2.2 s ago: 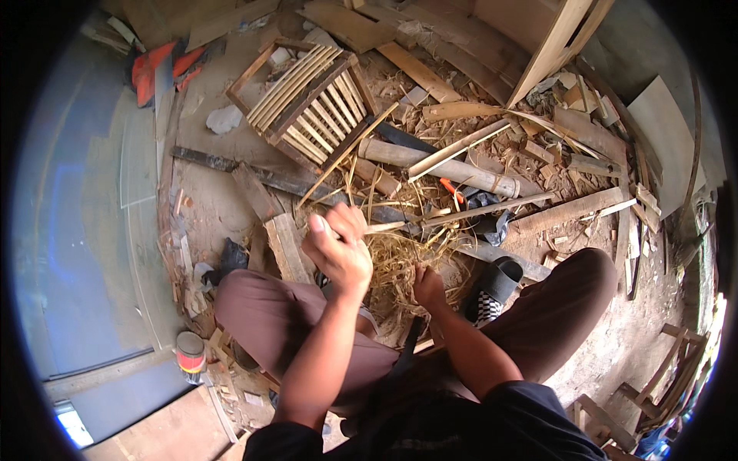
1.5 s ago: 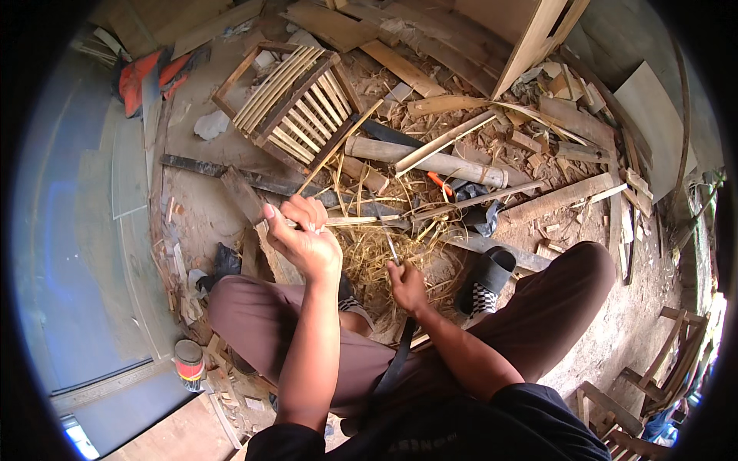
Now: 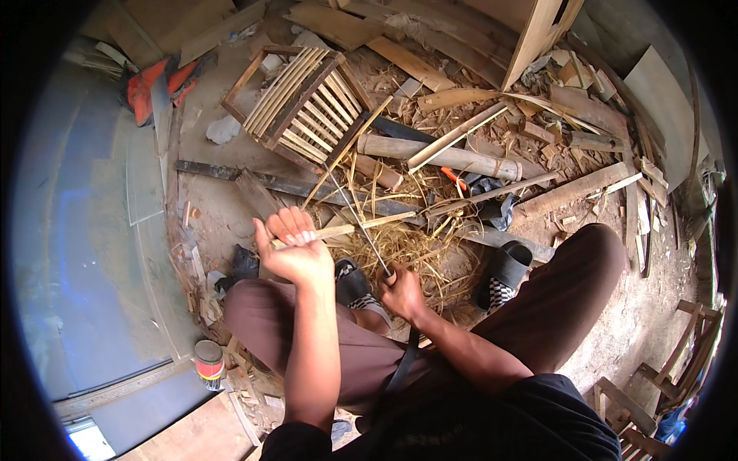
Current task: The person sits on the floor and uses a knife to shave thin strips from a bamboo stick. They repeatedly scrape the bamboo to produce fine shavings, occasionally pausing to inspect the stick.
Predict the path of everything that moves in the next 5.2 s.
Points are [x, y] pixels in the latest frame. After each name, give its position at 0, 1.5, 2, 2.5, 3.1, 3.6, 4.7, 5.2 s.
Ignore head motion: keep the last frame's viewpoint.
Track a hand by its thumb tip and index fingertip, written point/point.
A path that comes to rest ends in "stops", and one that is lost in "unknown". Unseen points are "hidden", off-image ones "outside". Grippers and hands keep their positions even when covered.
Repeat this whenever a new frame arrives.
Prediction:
thin bamboo stick: [340, 230] [368, 235] [361, 227] [360, 227] [360, 230] [365, 233] [363, 234] [372, 231]
long knife with wooden handle: [364, 229] [393, 228] [392, 223] [381, 220] [367, 218] [342, 215] [346, 217] [383, 216]
left hand: [254, 219]/[285, 246] [288, 220]/[324, 251] [280, 209]/[315, 237] [275, 215]/[316, 249] [274, 219]/[316, 250] [279, 225]/[321, 256] [281, 226]/[323, 255] [295, 219]/[338, 249]
right hand: [380, 278]/[384, 272] [401, 273]/[404, 271] [397, 265]/[398, 269] [393, 263]/[395, 261] [391, 268]/[391, 266] [381, 274]/[382, 266] [389, 273]/[390, 270] [398, 266]/[398, 262]

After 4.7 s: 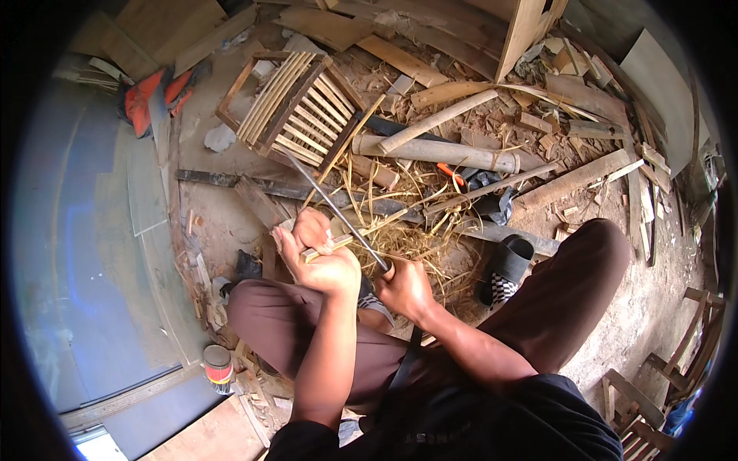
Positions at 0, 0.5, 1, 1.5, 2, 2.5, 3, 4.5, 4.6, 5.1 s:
thin bamboo stick: [354, 235] [362, 231] [351, 230] [345, 214] [328, 192] [329, 189] [350, 208] [339, 210] [343, 206] [349, 209]
long knife with wooden handle: [343, 217] [379, 214] [379, 220] [386, 208] [381, 191] [392, 197] [416, 230] [393, 231] [374, 213] [400, 242]
left hand: [273, 231]/[316, 257] [285, 224]/[329, 251] [268, 222]/[312, 247] [292, 180]/[332, 216] [289, 157]/[326, 198] [296, 153]/[331, 196] [293, 155]/[331, 194] [269, 175]/[302, 209] [276, 169]/[310, 208] [273, 174]/[309, 212]
right hand: [387, 271]/[388, 268] [396, 263]/[396, 260] [398, 262]/[400, 255] [404, 255]/[406, 262] [395, 246]/[398, 256] [401, 250]/[403, 259] [419, 263]/[422, 269] [405, 273]/[408, 273] [399, 269]/[400, 261] [402, 272]/[403, 267]

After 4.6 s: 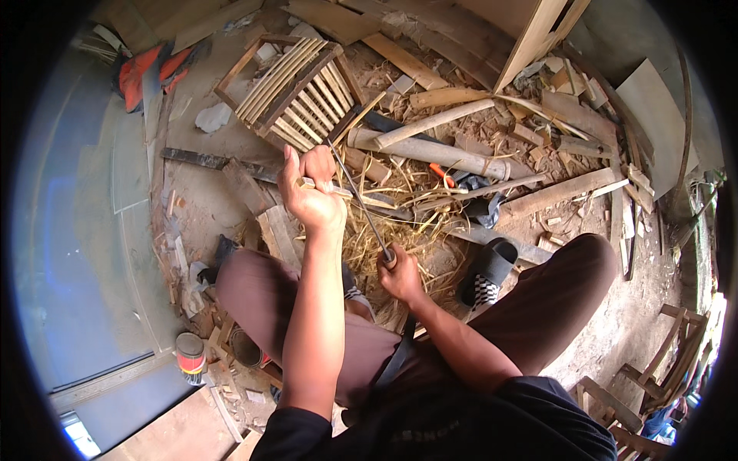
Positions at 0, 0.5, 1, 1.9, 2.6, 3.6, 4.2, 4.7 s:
thin bamboo stick: [345, 192] [351, 196] [343, 209] [334, 208] [350, 201] [345, 195] stops
long knife with wooden handle: [363, 207] [386, 239] [408, 255] [347, 216] [382, 222] [395, 230] [375, 229] [368, 240]
left hand: [281, 148]/[311, 191] [278, 153]/[310, 195] [254, 176]/[288, 215] [231, 193]/[275, 234] [264, 187]/[300, 237] [259, 177]/[297, 222] stops
right hand: [385, 265]/[386, 258] [386, 269]/[387, 265] [402, 272]/[407, 277] [365, 245]/[370, 261] [388, 245]/[387, 261] [396, 252]/[395, 268] [384, 252]/[386, 261] [376, 263]/[380, 269]

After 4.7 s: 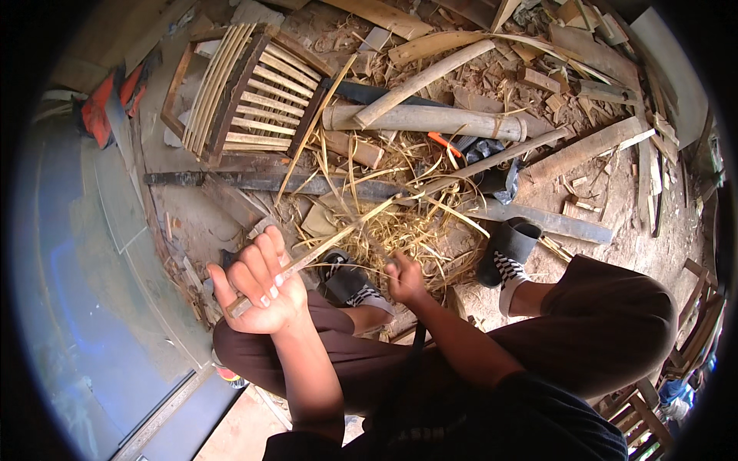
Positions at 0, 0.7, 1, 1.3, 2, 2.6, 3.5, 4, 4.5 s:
thin bamboo stick: [314, 254] [323, 252] [318, 251] [313, 254] [303, 283] [314, 294] [309, 281] stops
long knife with wooden handle: [371, 236] [362, 225] [401, 228] [416, 217] [401, 213] [401, 209] [404, 213] [412, 215] [399, 212]
left hand: [205, 264]/[261, 310] [212, 270]/[272, 311] [206, 261]/[261, 300] [204, 257]/[253, 292] [207, 287]/[270, 299] [227, 297]/[288, 315] [217, 291]/[278, 312] [213, 288]/[275, 313] [202, 280]/[267, 300]
right hand: [384, 263]/[390, 264] [385, 257]/[391, 257] [398, 248]/[403, 260] [423, 246]/[425, 264] [411, 237]/[414, 255] [408, 235]/[412, 258] [412, 238]/[415, 256] [415, 238]/[419, 259] [403, 237]/[407, 262]

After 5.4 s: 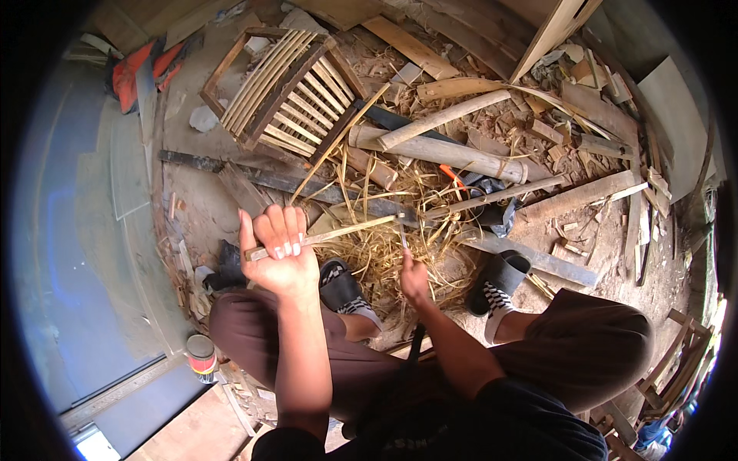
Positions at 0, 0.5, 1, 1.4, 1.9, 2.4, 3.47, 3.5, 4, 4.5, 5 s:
thin bamboo stick: [323, 236] [316, 222] [321, 223] [324, 220] [317, 220] [257, 174] [298, 211] [297, 210] [331, 96] [362, 81] [322, 219]
long knife with wooden handle: [402, 233] [385, 219] [360, 228] [365, 227] [407, 234] [568, 113] [418, 133] [413, 136] [470, 100] [448, 103] [532, 105]
left hand: [240, 212]/[270, 260] [220, 208]/[245, 251] [219, 207]/[245, 252] [221, 202]/[247, 249] [212, 203]/[242, 234] [137, 238]/[164, 224] [158, 237]/[173, 224] [158, 237]/[173, 221] [216, 169]/[240, 154] [397, 165]/[406, 165] [259, 191]/[305, 201]
right hand: [408, 250]/[403, 271] [392, 248]/[392, 263] [377, 255]/[381, 261] [385, 257]/[383, 266] [407, 256]/[407, 281] [517, 162]/[522, 194] [461, 201]/[465, 193] [459, 207]/[463, 197] [453, 182]/[455, 181] [419, 190]/[416, 186] [486, 127]/[478, 133]

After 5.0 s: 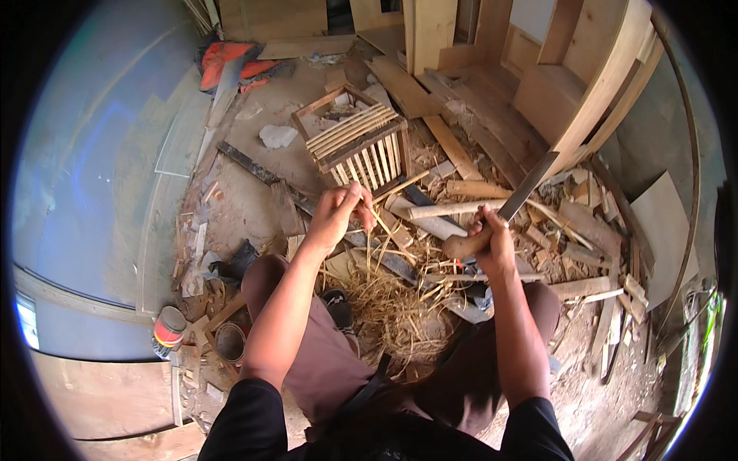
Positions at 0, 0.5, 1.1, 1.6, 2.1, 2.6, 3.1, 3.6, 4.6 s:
thin bamboo stick: [378, 219] [388, 243] [381, 246] [383, 250] [374, 251] [369, 249] [372, 249] [376, 248] [386, 248]
long knife with wooden handle: [519, 196] [517, 200] [507, 199] [476, 214] [403, 251] [395, 260] [396, 268] [406, 290] [408, 242]
left hand: [354, 184]/[370, 207] [362, 196]/[373, 221] [326, 192]/[361, 229] [345, 202]/[353, 241] [333, 218]/[343, 252] [325, 217]/[337, 251] [328, 215]/[340, 249] [334, 215]/[345, 247] [357, 217]/[368, 251]
right hand: [487, 206]/[481, 210] [484, 207]/[480, 211] [476, 211]/[473, 216] [458, 238]/[456, 252] [406, 287]/[397, 309] [397, 288]/[393, 306] [402, 291]/[397, 315] [405, 299]/[405, 316] [412, 281]/[408, 300]

